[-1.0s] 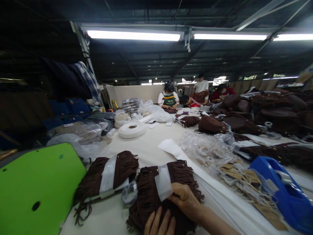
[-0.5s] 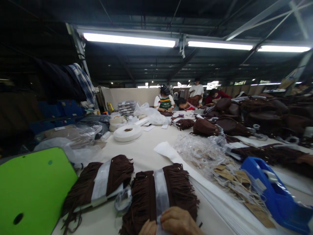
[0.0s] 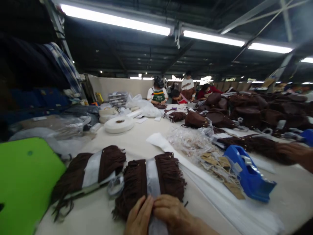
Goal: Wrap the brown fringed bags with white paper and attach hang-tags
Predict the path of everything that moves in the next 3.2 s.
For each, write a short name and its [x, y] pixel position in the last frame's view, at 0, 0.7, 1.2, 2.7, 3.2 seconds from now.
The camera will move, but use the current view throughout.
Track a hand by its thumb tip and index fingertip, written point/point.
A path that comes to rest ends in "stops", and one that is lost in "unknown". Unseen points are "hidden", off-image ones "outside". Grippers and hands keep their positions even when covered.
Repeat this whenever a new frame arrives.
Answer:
white wrapping paper strip: [154, 186] [153, 193] [153, 192] [154, 204] [154, 203]
left hand: [147, 219]/[155, 203] [141, 230]/[156, 208] [154, 228]/[157, 218] [157, 224]/[160, 217] [156, 224]/[160, 216]
right hand: [155, 217]/[148, 223] [159, 234]/[151, 226] outside/[153, 229] outside outside

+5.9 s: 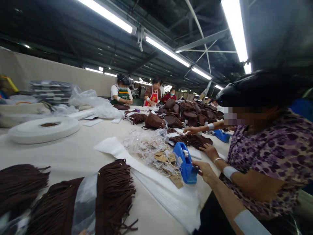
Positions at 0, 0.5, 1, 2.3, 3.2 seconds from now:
brown fringed bag: hidden hidden [75, 215] [50, 225] [59, 216]
white wrapping paper strip: hidden hidden [81, 210] [81, 207] [79, 202]
piece of clear tape: hidden [193, 183] [181, 191] hidden hidden

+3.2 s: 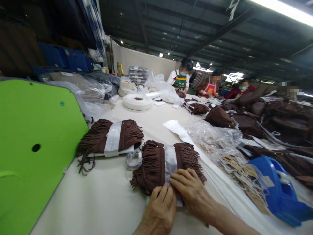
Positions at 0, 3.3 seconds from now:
brown fringed bag: [166, 166] [203, 161]
right hand: [178, 187]/[170, 182] [263, 163]/[255, 164]

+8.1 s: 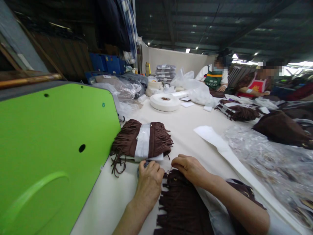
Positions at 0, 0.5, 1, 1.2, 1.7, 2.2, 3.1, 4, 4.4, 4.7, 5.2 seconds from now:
left hand: [155, 174]/[163, 177] [157, 172]/[163, 177] [157, 172]/[163, 176] [157, 172]/[163, 176] [157, 172]/[163, 176] [156, 171]/[161, 175] [161, 176]/[166, 177] [153, 175]/[157, 182] [154, 177]/[158, 183] [155, 177]/[157, 177] [157, 174]/[160, 175]
right hand: [173, 164]/[171, 167] [172, 165]/[168, 169] [170, 166]/[167, 170] [169, 167]/[167, 171] [169, 170]/[168, 176] [169, 173]/[170, 180] [168, 173]/[168, 176] [165, 173]/[163, 177] [163, 177]/[160, 179] [163, 173]/[162, 178] [163, 173]/[163, 178]

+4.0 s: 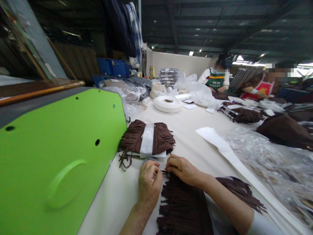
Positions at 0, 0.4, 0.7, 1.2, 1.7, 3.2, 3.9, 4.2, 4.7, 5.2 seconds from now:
brown cardboard hang-tag with string: hidden hidden hidden hidden hidden hidden hidden hidden [183, 179] [170, 194]
left hand: [158, 169]/[160, 175] [158, 170]/[161, 176] [159, 171]/[161, 171] [160, 169]/[164, 169] [161, 170]/[163, 172] [163, 171]/[166, 176] [168, 177]/[165, 176] [169, 182]/[168, 185] [168, 175]/[164, 177] [165, 181]/[160, 185]
right hand: [168, 168]/[166, 172] [166, 171]/[163, 174] [167, 168]/[165, 173] [166, 168]/[166, 173] [167, 168]/[167, 172] [169, 169]/[166, 172] [176, 161]/[175, 164] [181, 160]/[176, 160] [177, 170]/[171, 165] [171, 189]/[168, 175]

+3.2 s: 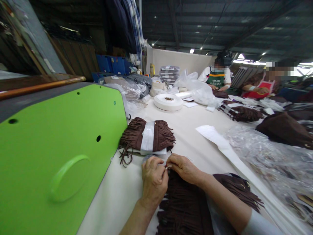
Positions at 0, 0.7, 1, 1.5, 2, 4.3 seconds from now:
brown fringed bag: [196, 206] [196, 206] [196, 206] [196, 206] [196, 206] [217, 223]
brown cardboard hang-tag with string: hidden hidden hidden [183, 175] [170, 190] hidden
left hand: [163, 168]/[166, 172] [169, 173]/[165, 172] [169, 178]/[168, 181] [168, 171]/[164, 174] [166, 177]/[160, 181] [143, 189]/[141, 181]
right hand: [169, 165]/[166, 169] [177, 158]/[175, 161] [181, 157]/[177, 157] [177, 166]/[172, 162] [172, 184]/[168, 172] [173, 159]/[175, 163]

